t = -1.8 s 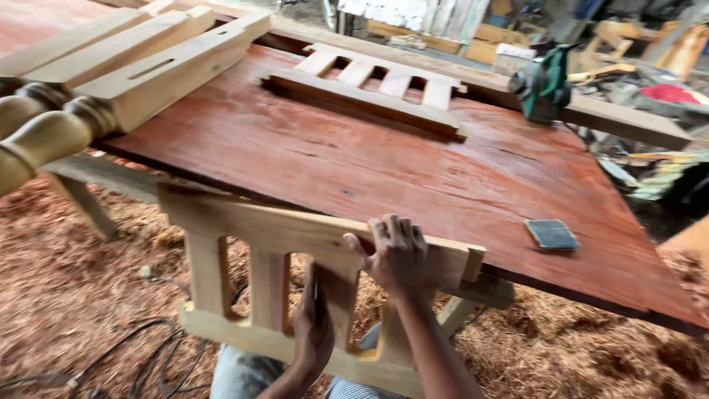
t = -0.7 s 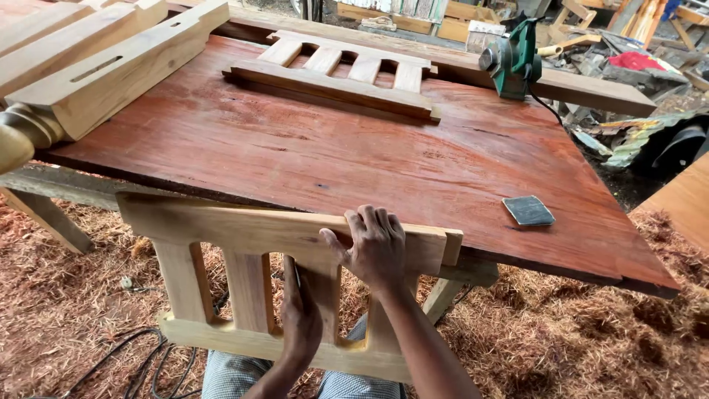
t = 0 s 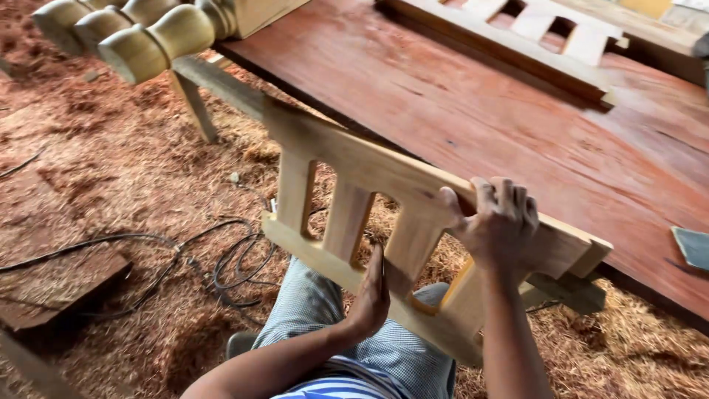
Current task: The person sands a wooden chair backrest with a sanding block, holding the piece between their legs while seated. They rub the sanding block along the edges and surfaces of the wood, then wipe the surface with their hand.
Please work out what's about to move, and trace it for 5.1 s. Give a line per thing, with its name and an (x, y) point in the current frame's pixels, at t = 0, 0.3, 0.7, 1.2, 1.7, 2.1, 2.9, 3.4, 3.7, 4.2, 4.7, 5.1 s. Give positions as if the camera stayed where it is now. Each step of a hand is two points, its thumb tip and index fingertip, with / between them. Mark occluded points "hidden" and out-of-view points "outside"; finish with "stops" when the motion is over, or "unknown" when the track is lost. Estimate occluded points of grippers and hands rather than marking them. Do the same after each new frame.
small dark sanding block: (382, 269) (395, 223) (378, 258) (373, 263) (373, 264) (390, 243) (379, 259) (373, 267) (352, 266) (323, 289) stops
left hand: (379, 275)/(374, 247) (395, 228)/(400, 208) (378, 255)/(384, 236) (376, 263)/(384, 253) (373, 263)/(381, 252) (388, 250)/(385, 222) (377, 258)/(384, 244) (370, 269)/(376, 254) (344, 275)/(352, 254) (316, 285)/(327, 273) stops
right hand: (443, 191)/(476, 186) (441, 191)/(473, 186) (442, 189)/(471, 187) (442, 188)/(474, 187) (443, 188)/(472, 189) (442, 189)/(472, 188) (443, 186)/(474, 187) (443, 188)/(473, 188) (366, 265)/(378, 236) (340, 257)/(366, 233) (411, 261)/(404, 243) (390, 260)/(387, 223)

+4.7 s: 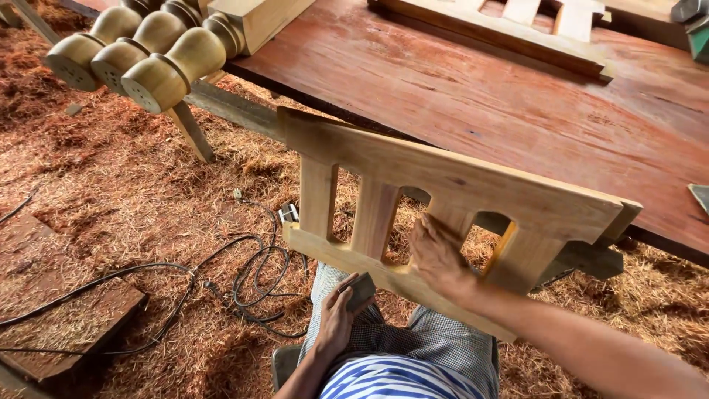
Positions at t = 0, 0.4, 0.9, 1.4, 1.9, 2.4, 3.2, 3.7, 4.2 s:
small dark sanding block: (359, 292) (362, 289) (377, 287) (426, 204) (421, 233) (418, 248) (428, 214) (425, 207) (432, 208)
left hand: (349, 287)/(358, 274) (354, 285)/(360, 272) (376, 286)/(379, 274) (429, 205)/(425, 186) (425, 236)/(424, 217) (424, 247)/(421, 238) (426, 211)/(427, 200) (424, 204)/(433, 208) (441, 208)/(442, 193)
right hand: (446, 250)/(436, 233) (423, 252)/(417, 216) (429, 285)/(421, 264) (481, 119)/(488, 96) (443, 110)/(455, 82) (456, 110)/(462, 90) (466, 101)/(478, 84) (451, 103)/(466, 84) (450, 103)/(464, 85)

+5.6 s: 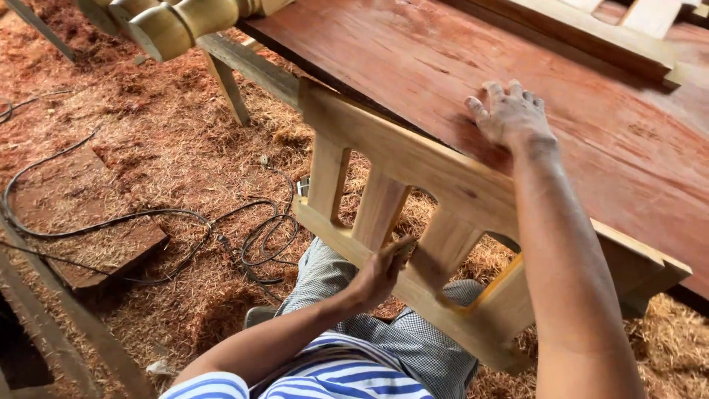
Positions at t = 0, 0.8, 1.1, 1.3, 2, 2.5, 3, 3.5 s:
small dark sanding block: (403, 250) (396, 203) (402, 208) (404, 208) (383, 248) (389, 229) (398, 208) (400, 198)
left hand: (405, 254)/(414, 236) (387, 233)/(411, 211) (388, 228)/(410, 212) (390, 225)/(408, 211) (370, 256)/(377, 246) (386, 243)/(384, 228) (386, 228)/(380, 225) (389, 219)/(385, 212)

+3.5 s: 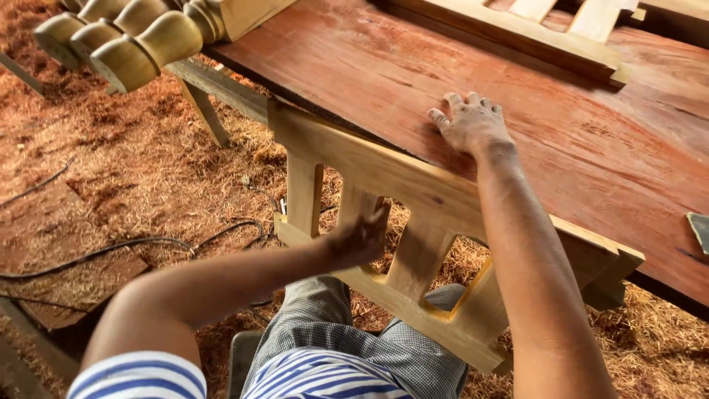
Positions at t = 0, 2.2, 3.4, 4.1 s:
small dark sanding block: (379, 211) (370, 266) (381, 233) (380, 205)
left hand: (370, 232)/(366, 225) (368, 306)/(379, 295) (376, 245)/(388, 228) (366, 223)/(385, 216)
right hand: (430, 112)/(448, 93) (439, 119)/(460, 100) (448, 113)/(463, 106) (433, 114)/(451, 97)

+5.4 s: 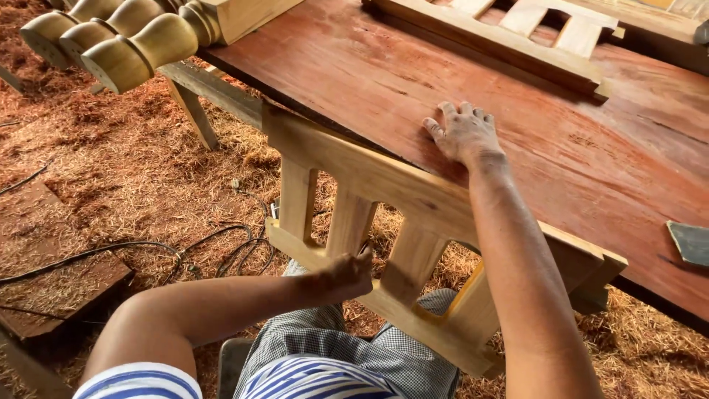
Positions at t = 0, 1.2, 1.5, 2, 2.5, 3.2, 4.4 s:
small dark sanding block: (363, 250) (374, 242) (371, 241) (379, 212) (380, 207) (371, 215) (356, 260)
left hand: (356, 271)/(359, 265) (370, 270)/(381, 262) (373, 262)/(379, 252) (373, 245)/(370, 244) (378, 240)/(376, 236) (365, 246)/(364, 239) (349, 264)/(349, 265)

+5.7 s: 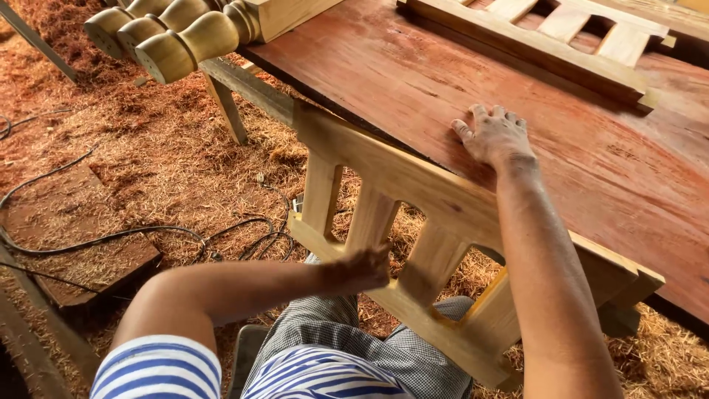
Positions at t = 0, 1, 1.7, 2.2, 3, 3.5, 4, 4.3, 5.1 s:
small dark sanding block: (381, 253) (386, 259) (386, 240) (379, 252) (391, 208) (393, 211) (392, 211) (370, 265) (397, 211)
left hand: (371, 267)/(378, 269) (383, 279)/(395, 269) (376, 277)/(397, 261) (376, 262)/(372, 262) (384, 224)/(380, 225) (381, 225)/(383, 226) (388, 226)/(383, 224) (373, 267)/(366, 265) (394, 240)/(400, 231)

